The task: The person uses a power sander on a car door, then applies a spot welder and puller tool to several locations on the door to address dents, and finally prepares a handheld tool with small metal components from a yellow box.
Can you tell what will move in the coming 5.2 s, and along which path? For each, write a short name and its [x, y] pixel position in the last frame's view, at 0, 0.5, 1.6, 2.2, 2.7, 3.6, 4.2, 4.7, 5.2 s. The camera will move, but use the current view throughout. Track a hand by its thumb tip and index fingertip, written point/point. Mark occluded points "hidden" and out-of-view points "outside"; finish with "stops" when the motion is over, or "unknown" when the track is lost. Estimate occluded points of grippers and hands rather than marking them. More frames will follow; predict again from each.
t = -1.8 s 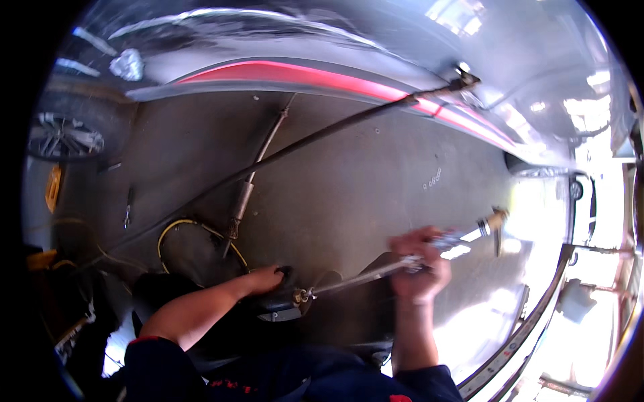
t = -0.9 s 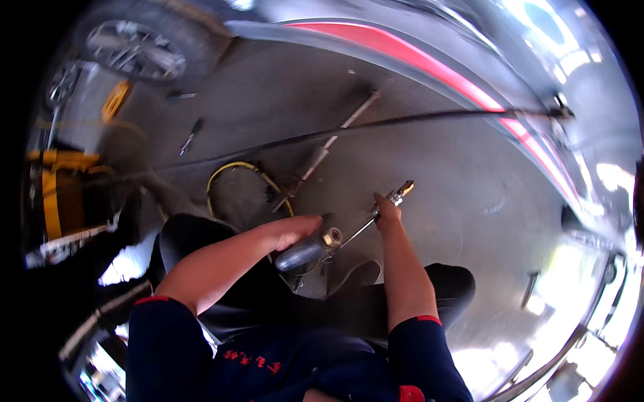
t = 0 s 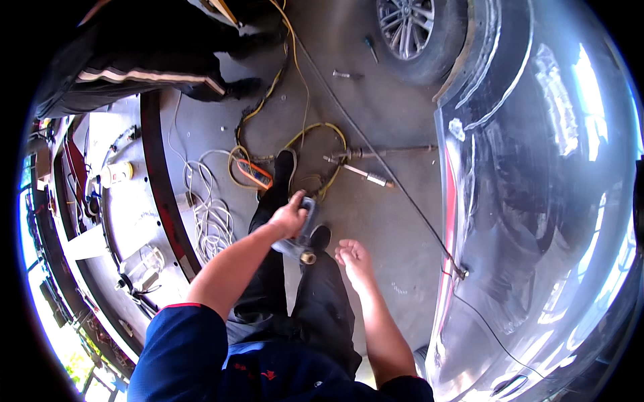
black spot welder gun: [299, 236] [224, 283] hidden outside outside outside [238, 383] [267, 357] [289, 359]
left hand: [304, 211]/[303, 191] [221, 254]/[233, 256] unknown
right hand: [343, 248]/[341, 241] [358, 268]/[355, 264] [289, 306]/[295, 272] [317, 320]/[325, 316] [309, 332]/[314, 325] [284, 342]/[286, 331] [198, 389]/[198, 369] outside/[210, 384] [291, 389]/[278, 361]

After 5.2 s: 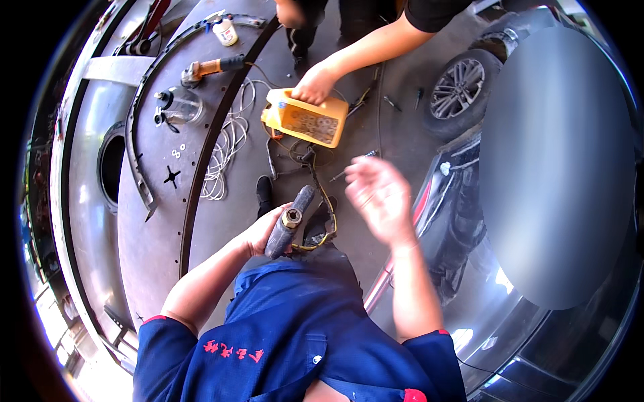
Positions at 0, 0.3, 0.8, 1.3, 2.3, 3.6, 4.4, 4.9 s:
black spot welder gun: [288, 223] [266, 227] [217, 241] [208, 238] [210, 235] [204, 233] [244, 278] [245, 255]
small metal electrode tip: hidden hidden hidden hidden [178, 167] [159, 200] [257, 310] [268, 295]
left hand: [289, 206]/[304, 210] [264, 213]/[271, 224] [211, 230]/[222, 231] [198, 231]/[210, 226] [199, 230]/[212, 226] [197, 215]/[213, 215] [253, 271]/[258, 283] [264, 243]/[260, 262]
right hand: [350, 187]/[353, 166] [312, 167]/[316, 162] [216, 177]/[223, 172] [182, 167]/[185, 166] [178, 165]/[176, 169] [159, 190]/[157, 190] [248, 316]/[257, 303] [253, 295]/[263, 288]

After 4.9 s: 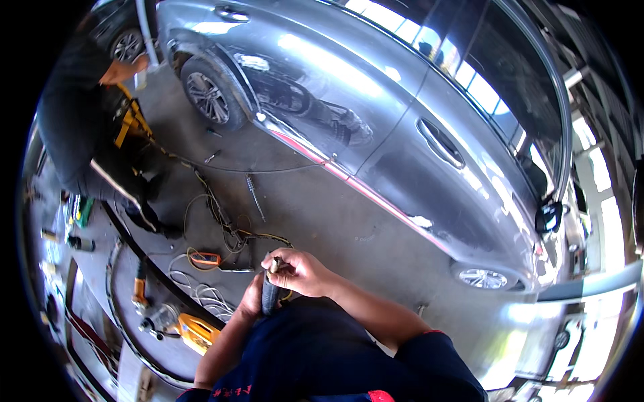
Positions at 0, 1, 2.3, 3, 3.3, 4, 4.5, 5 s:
black spot welder gun: [270, 291] [277, 258] [268, 327] [267, 338] [276, 329] [292, 322] [268, 298] [275, 296]
small metal electrode tip: [275, 264] [292, 212] [193, 319] hidden hidden hidden hidden hidden
left hand: [260, 269]/[280, 281] [264, 247]/[278, 252] [253, 328]/[260, 317] [261, 333]/[272, 330] [272, 322]/[283, 317] [299, 313]/[305, 314] [275, 291]/[274, 291] [280, 293]/[284, 289]
right hand: [272, 278]/[268, 266] [291, 220]/[293, 220] [187, 318]/[192, 317] [258, 297]/[257, 296] [296, 247]/[296, 248] [235, 238]/[239, 225] [254, 215]/[255, 206] [264, 204]/[267, 206]

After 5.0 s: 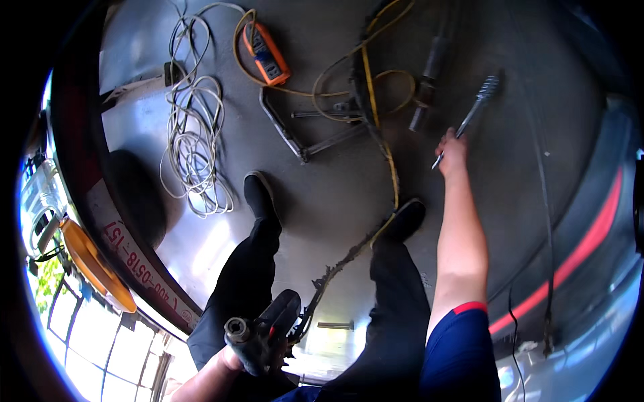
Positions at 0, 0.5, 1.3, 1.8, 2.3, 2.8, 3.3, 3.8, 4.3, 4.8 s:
black spot welder gun: [261, 334] outside hidden hidden hidden hidden hidden hidden hidden hidden
chrome slide hammer with brass tip: [469, 117] outside hidden hidden hidden hidden hidden hidden hidden hidden
left hand: [271, 346]/[283, 344] outside unknown
right hand: [450, 128]/[450, 137] outside unknown

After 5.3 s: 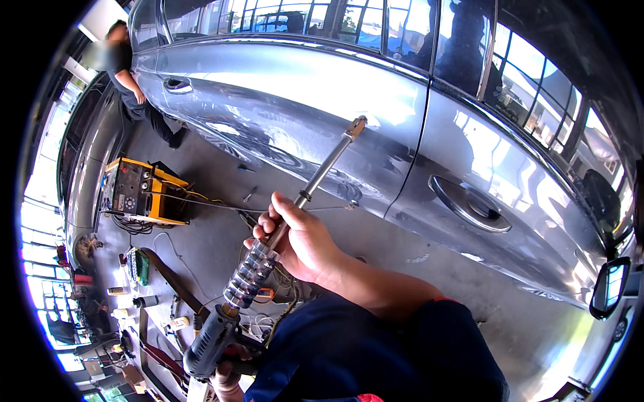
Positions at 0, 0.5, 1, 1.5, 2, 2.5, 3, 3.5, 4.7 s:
black spot welder gun: [213, 345] [220, 336] [217, 334] [210, 333] [211, 339] [218, 335] [219, 333] stops
left hand: [227, 367]/[232, 348] [233, 357]/[237, 331] [227, 354]/[235, 330] [228, 339]/[215, 319] [231, 351]/[223, 329] [229, 352]/[228, 325] [230, 352]/[231, 325] [229, 348]/[231, 321] [231, 349]/[228, 320]
right hand: [279, 194]/[273, 216] [265, 218]/[255, 214] [256, 226]/[249, 223] [272, 214]/[260, 213] [290, 192]/[286, 204] [285, 203]/[286, 196] [259, 219]/[252, 217] [278, 208]/[269, 205] [265, 217]/[259, 210]

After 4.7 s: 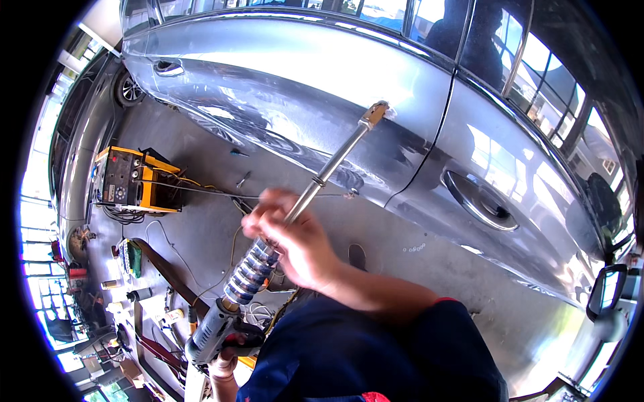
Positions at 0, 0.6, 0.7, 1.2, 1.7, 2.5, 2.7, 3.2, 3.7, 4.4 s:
left hand: [232, 354]/[226, 321] [229, 347]/[229, 320] [229, 345]/[228, 322] [233, 347]/[228, 326] [238, 348]/[240, 335] [238, 346]/[225, 320] [235, 349]/[229, 323] [228, 352]/[227, 323] [233, 353]/[233, 322] [230, 350]/[220, 324]
right hand: [267, 217]/[259, 209] [278, 205]/[267, 201] [299, 183]/[286, 185] [297, 198]/[297, 193] [264, 218]/[252, 211] [299, 190]/[296, 200] [289, 210]/[295, 195] [283, 212]/[288, 193] [270, 221]/[258, 218] [299, 201]/[298, 207]

